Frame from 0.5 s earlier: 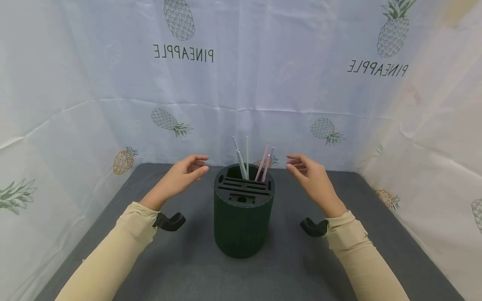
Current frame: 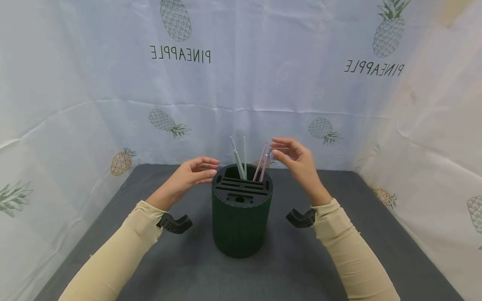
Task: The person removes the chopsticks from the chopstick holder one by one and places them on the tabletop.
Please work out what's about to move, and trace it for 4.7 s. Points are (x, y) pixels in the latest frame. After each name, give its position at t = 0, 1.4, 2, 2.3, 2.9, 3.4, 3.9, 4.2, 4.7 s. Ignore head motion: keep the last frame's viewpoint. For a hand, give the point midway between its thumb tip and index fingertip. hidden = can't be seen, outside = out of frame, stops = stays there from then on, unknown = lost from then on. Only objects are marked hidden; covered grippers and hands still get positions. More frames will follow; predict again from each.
purple straw-like chopstick: (267, 161) (266, 161) (283, 131) (315, 115) (291, 205) (282, 225) (280, 229) stops
right hand: (274, 147) (267, 160) (296, 103) (339, 74) (292, 169) (278, 194) (275, 201) (274, 202) (282, 169)

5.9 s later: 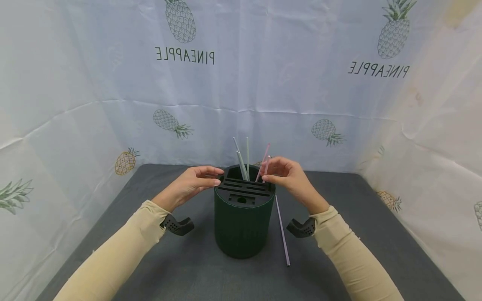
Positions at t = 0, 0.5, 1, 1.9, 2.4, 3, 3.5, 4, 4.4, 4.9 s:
pink straw-like chopstick: (266, 170) (276, 154) (324, 133) (298, 214) (296, 224) (294, 230) stops
right hand: (263, 174) (279, 143) (348, 106) (295, 186) (291, 199) (287, 206) (286, 206) (288, 190) (282, 151) (264, 162)

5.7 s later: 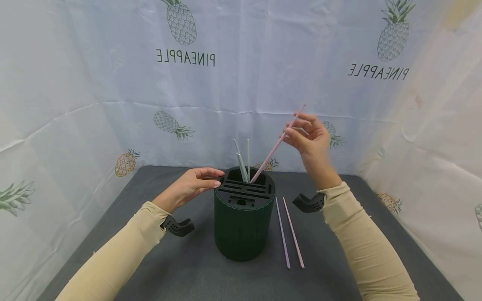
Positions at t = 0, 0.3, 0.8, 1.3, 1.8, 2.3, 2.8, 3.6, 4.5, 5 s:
pink straw-like chopstick: (277, 145) (313, 133) (313, 184) (306, 221) (302, 231) stops
pale green straw-like chopstick: (242, 168) (242, 168) (242, 168) (242, 168) (242, 168) (242, 168) (242, 168) (242, 168) (256, 160) (311, 130)
right hand: (292, 122) (339, 107) (320, 155) (303, 193) (296, 207) (294, 209) (294, 193) (246, 167) (256, 154) (335, 101)

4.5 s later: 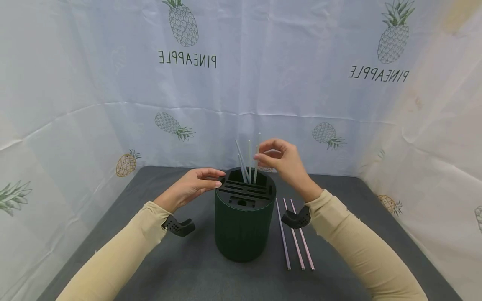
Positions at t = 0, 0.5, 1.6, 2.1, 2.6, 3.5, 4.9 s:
pale green straw-like chopstick: (257, 161) (312, 131) (318, 223) (312, 231) stops
right hand: (257, 154) (335, 102) (316, 196) (306, 206) (302, 211) (275, 152) (246, 171)

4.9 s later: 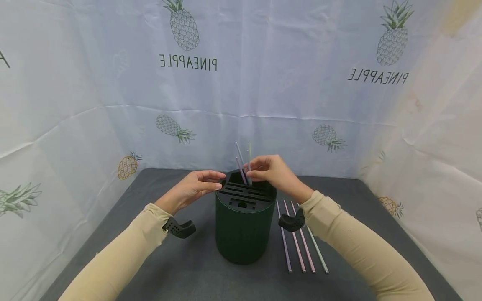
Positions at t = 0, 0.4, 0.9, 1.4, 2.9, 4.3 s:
light blue straw-like chopstick: (248, 171) (273, 150) (327, 142) (325, 196) (319, 234) (320, 236)
right hand: (246, 173) (276, 134) (345, 114) (325, 171) (310, 215) (246, 165)

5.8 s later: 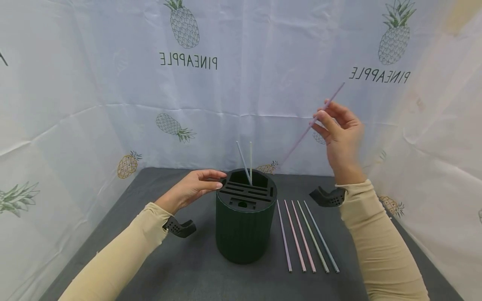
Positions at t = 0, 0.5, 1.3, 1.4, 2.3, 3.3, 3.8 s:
purple straw-like chopstick: (312, 125) (332, 168) (331, 228) (331, 229) (327, 235) stops
right hand: (323, 107) (337, 152) (325, 204) (324, 207) (318, 215) (284, 146) (246, 157)

